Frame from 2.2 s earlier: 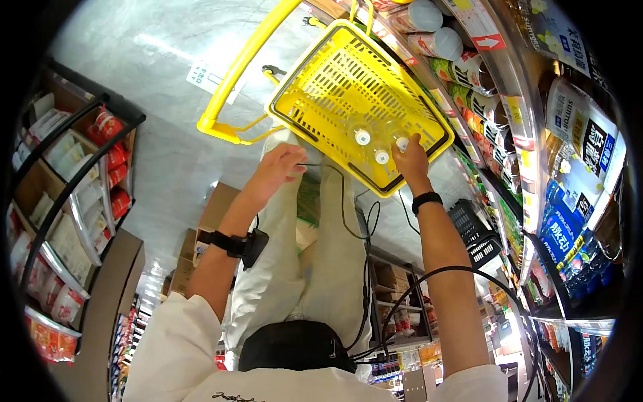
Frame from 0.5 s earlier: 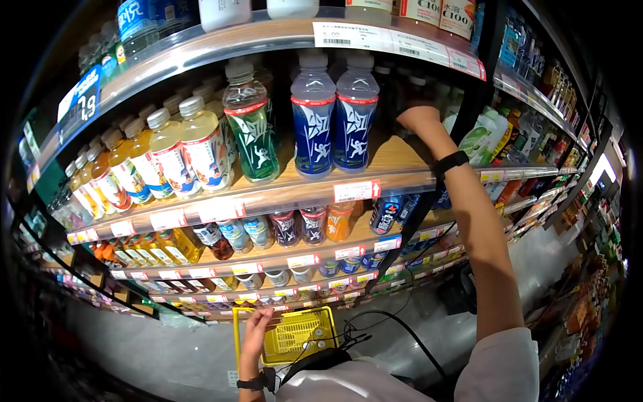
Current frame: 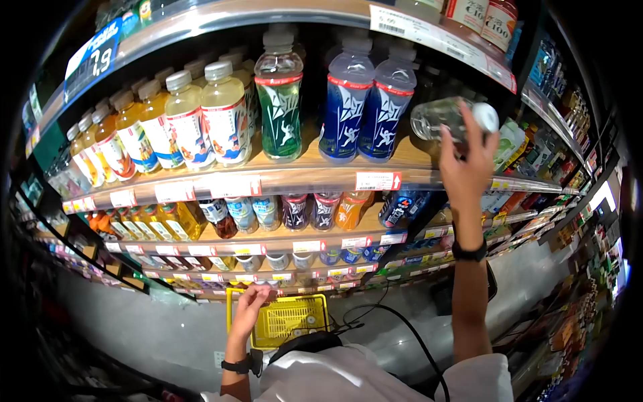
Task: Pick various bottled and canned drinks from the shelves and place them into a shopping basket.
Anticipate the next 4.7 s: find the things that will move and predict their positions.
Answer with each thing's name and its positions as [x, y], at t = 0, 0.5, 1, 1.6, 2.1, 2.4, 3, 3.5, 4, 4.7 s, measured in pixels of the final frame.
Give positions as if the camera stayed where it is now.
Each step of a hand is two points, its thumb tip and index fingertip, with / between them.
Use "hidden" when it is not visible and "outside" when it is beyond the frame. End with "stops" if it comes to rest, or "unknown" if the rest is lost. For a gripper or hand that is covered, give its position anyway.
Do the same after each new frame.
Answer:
clear bottle with white cap: [450, 120] [326, 273] [294, 318] stops
clear bottle with white cap: hidden hidden hidden hidden hidden hidden hidden hidden [431, 111] [347, 273]
left hand: [264, 288]/[269, 287] [308, 293]/[318, 270] [283, 323]/[288, 317] [272, 359]/[271, 362] [264, 356]/[263, 359] [265, 344]/[264, 346] [298, 301]/[292, 296] [281, 315]/[275, 308] [267, 312]/[262, 307] [315, 285]/[335, 265]
right hand: [449, 126]/[460, 100] [336, 272]/[343, 223] [303, 311]/[302, 304] [296, 320]/[296, 310] [297, 325]/[300, 317] [300, 329]/[304, 323] [448, 109]/[444, 102] [396, 76]/[398, 57] [431, 105]/[448, 88] [362, 297]/[367, 259]

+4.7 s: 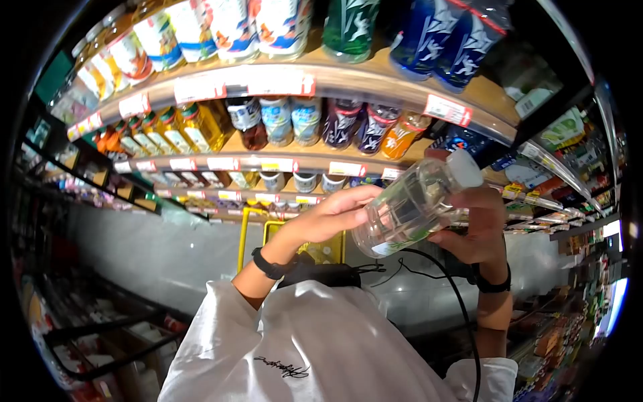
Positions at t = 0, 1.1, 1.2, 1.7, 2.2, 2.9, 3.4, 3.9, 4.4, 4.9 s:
clear bottle with white cap: [414, 206] [288, 252] [288, 253] [294, 259] stops
clear bottle with white cap: hidden hidden hidden hidden hidden hidden hidden [501, 49] [508, 88] [407, 196]
left hand: [369, 215]/[392, 194] [285, 278]/[282, 275] [283, 280]/[282, 279] [273, 293]/[274, 293] [287, 276]/[287, 274] [318, 232]/[316, 227] [253, 247]/[255, 250] [257, 242]/[255, 252] [293, 229]/[285, 233] [377, 233]/[380, 192]
right hand: [426, 240]/[450, 194] [295, 256]/[298, 249] [293, 256]/[297, 250] [294, 264]/[297, 259] [327, 248]/[331, 246] [508, 56]/[516, 46] [485, 22]/[484, 6] [494, 35]/[502, 17] [525, 76]/[545, 70] [412, 210]/[454, 167]

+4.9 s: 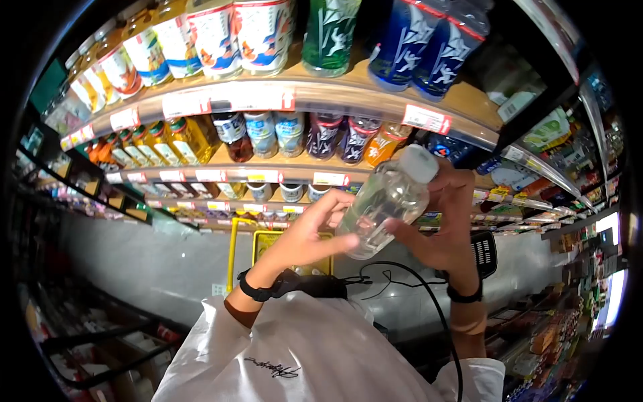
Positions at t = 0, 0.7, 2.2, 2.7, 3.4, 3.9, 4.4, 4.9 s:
clear bottle with white cap: [388, 204] [307, 275] [287, 257] stops
left hand: [356, 242]/[359, 202] [285, 279]/[284, 264] [258, 280]/[254, 278] [263, 248]/[262, 242] [272, 238]/[269, 234] [240, 263]/[239, 260] [259, 241]/[263, 239] [270, 241]/[271, 237]
right hand: [387, 220]/[427, 177] [303, 261]/[295, 254] [294, 263]/[295, 251] [459, 138]/[455, 139] [468, 12]/[469, 7] [462, 17]/[470, 4] [451, 9]/outside [452, 7]/outside

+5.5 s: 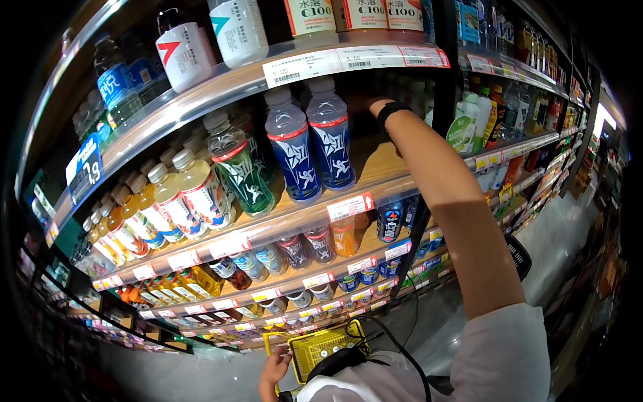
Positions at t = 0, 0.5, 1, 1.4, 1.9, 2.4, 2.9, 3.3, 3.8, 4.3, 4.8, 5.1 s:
clear bottle with white cap: [337, 349] [337, 349] [337, 349] [337, 349] [335, 349] [331, 331] [372, 273] [398, 126] [357, 119] [358, 114] [367, 115] [370, 113]
left hand: [291, 350]/[288, 346] [298, 356]/[295, 352] [312, 372]/[309, 370] [322, 373]/[315, 371] [320, 372]/[315, 371] [315, 346]/[320, 333] [339, 286]/[358, 277] [324, 209]/[318, 210] [324, 212]/[315, 211] [332, 211]/[322, 212] [329, 209]/[326, 214] [327, 215]/[323, 217]
right hand: [329, 94]/[326, 78] [386, 193]/[387, 173] [346, 298]/[336, 289] [341, 351]/[336, 343] [333, 352]/[334, 344] [334, 313]/[332, 306] [376, 296]/[373, 236] [390, 146]/[412, 102] [341, 119]/[349, 107] [341, 117]/[345, 95] [345, 122]/[345, 103] [342, 122]/[342, 108]

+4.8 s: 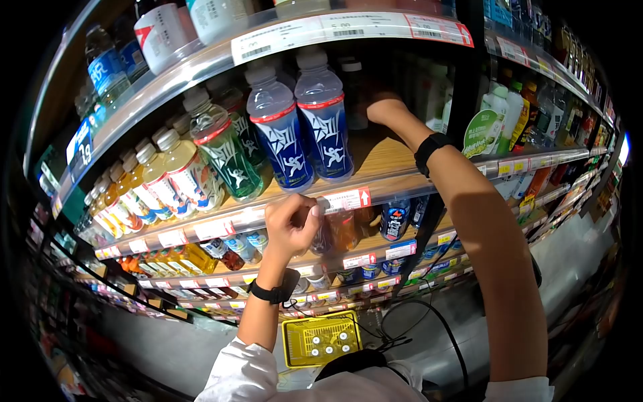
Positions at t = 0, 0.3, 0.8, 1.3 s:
left hand: [316, 203]/[313, 207] [312, 209]/[308, 211] [271, 338]/[274, 340] [302, 368]/[302, 370]
right hand: [354, 104]/[357, 83] [350, 104]/[353, 89] [350, 287]/[342, 288] [334, 340]/[336, 331]

